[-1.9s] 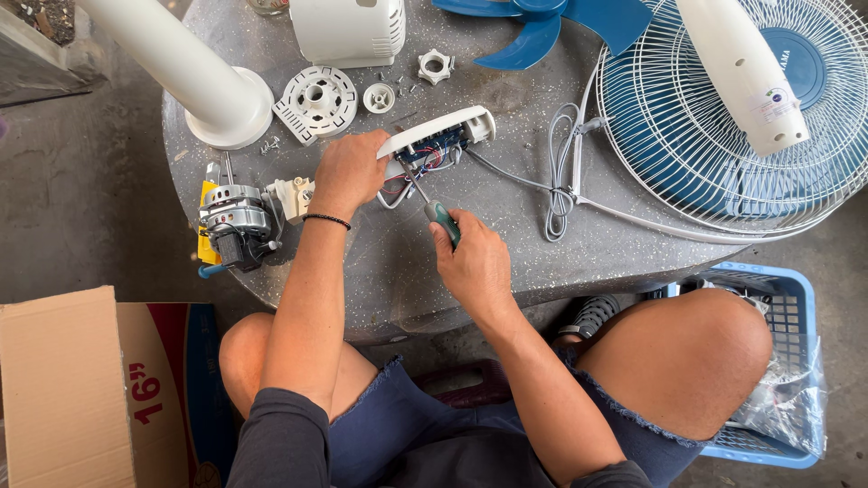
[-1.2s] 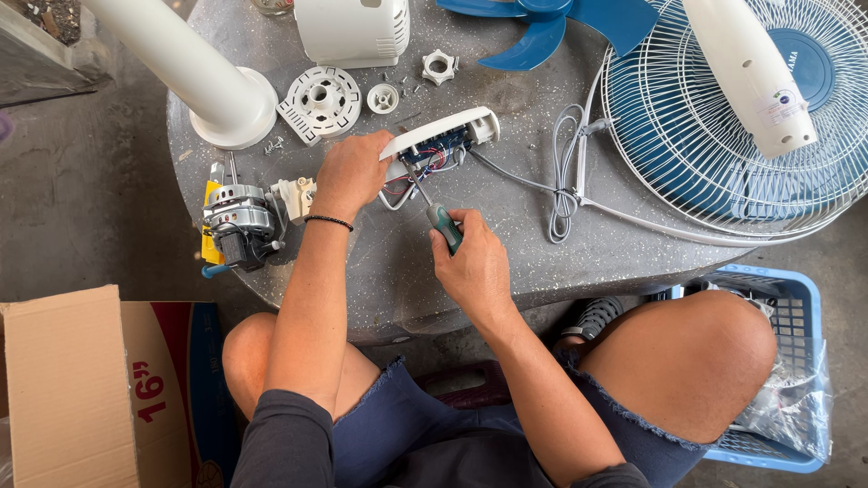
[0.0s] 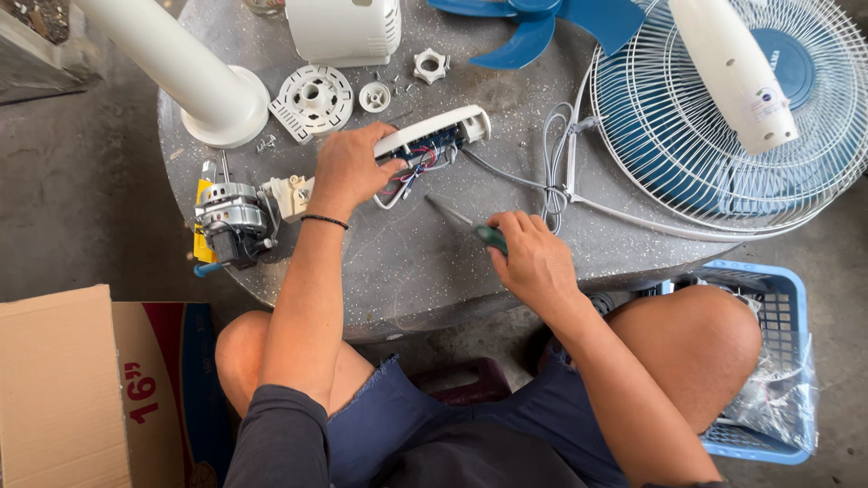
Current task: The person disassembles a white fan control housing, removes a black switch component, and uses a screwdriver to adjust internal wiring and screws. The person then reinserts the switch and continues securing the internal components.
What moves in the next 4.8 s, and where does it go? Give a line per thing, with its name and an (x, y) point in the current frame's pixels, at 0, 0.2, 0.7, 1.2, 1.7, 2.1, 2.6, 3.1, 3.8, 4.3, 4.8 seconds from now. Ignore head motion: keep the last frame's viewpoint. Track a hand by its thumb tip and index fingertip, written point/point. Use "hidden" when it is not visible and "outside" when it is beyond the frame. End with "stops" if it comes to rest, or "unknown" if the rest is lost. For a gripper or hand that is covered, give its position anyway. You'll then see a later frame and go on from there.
white fan control housing with attached motor: (395, 144) (400, 147) (409, 142) (398, 144) (382, 145) (384, 145) (385, 147) (383, 146) (356, 178) stops
left hand: (404, 166)/(394, 134) (412, 170)/(402, 134) (413, 169)/(402, 135) (416, 178)/(397, 135) (412, 168)/(400, 132) (412, 169)/(400, 137) (411, 170)/(401, 141) (412, 171)/(400, 140) (367, 166)/(356, 122) (386, 205)/(381, 197) (393, 237)/(379, 222)
right hand: (490, 249)/(494, 223) (483, 248)/(486, 220) (483, 245)/(488, 216) (462, 155)/(451, 98) (460, 145)/(432, 109) (469, 141)/(429, 111) (453, 151)/(431, 128) (469, 135)/(426, 103) (527, 218)/(514, 192) (446, 188)/(447, 170) (448, 181)/(455, 179)

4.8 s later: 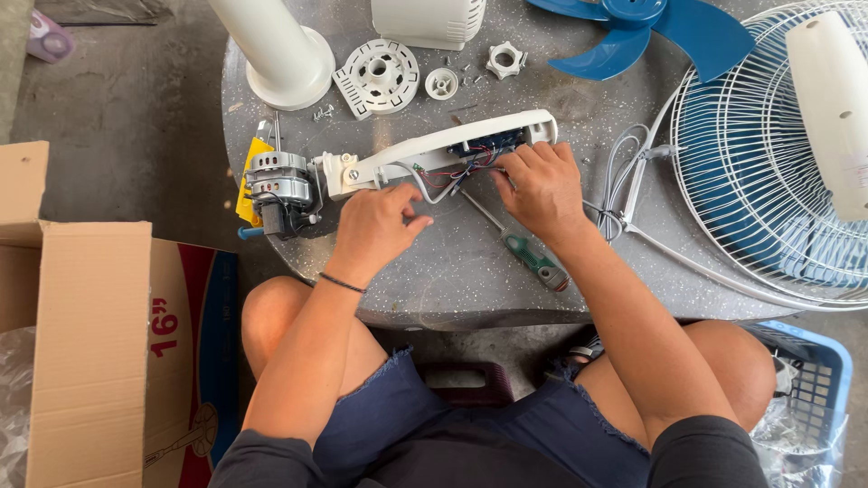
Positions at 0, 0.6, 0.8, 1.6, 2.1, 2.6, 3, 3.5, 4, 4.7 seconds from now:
white fan control housing with attached motor: (414, 156) (414, 156) (413, 161) (405, 162) (400, 159) (406, 167) (404, 141) (404, 146) (393, 148) (382, 144)
left hand: (428, 221)/(416, 203) (363, 203)/(331, 157) (314, 232)/(267, 153) (289, 215)/(253, 151) (263, 192)/(243, 141) (258, 177)/(240, 170) (270, 149)/(219, 133) (277, 201)/(227, 151) (274, 198)/(232, 149) (274, 182)/(193, 117)
right hand: (494, 173)/(503, 172) (566, 188)/(580, 167) (560, 220)/(573, 196) (542, 169)/(553, 118) (525, 176)/(538, 114) (513, 184)/(527, 131) (512, 179)/(527, 134) (468, 195)/(466, 181) (468, 197)/(466, 172) (472, 192)/(473, 149)

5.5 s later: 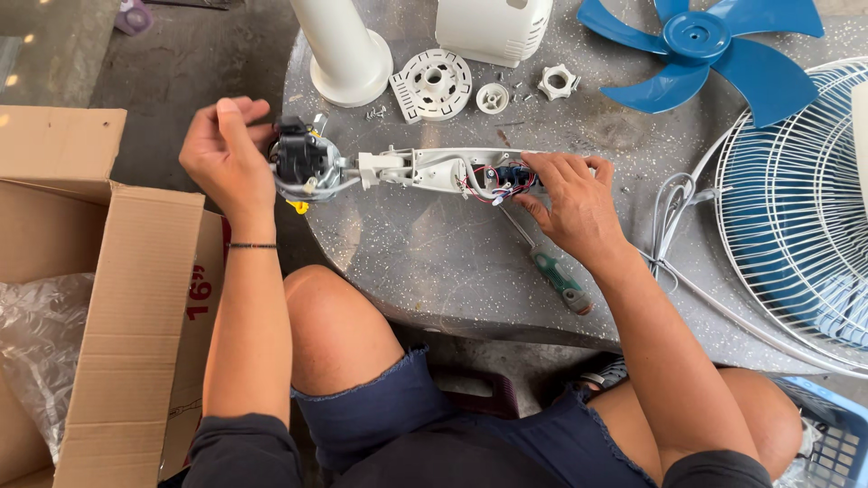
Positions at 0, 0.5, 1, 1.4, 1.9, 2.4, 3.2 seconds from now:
left hand: (226, 102)/(246, 103) (252, 125)/(258, 125) (269, 136)/(275, 126) (261, 135)/(281, 128) (263, 143)/(266, 120) (268, 147)/(274, 124) (274, 143)/(276, 122)
right hand: (519, 199)/(527, 155) (517, 198)/(525, 162) (515, 211)/(521, 168) (510, 202)/(511, 183) (514, 191)/(519, 176) (520, 194)/(515, 181) (491, 156)/(494, 148)

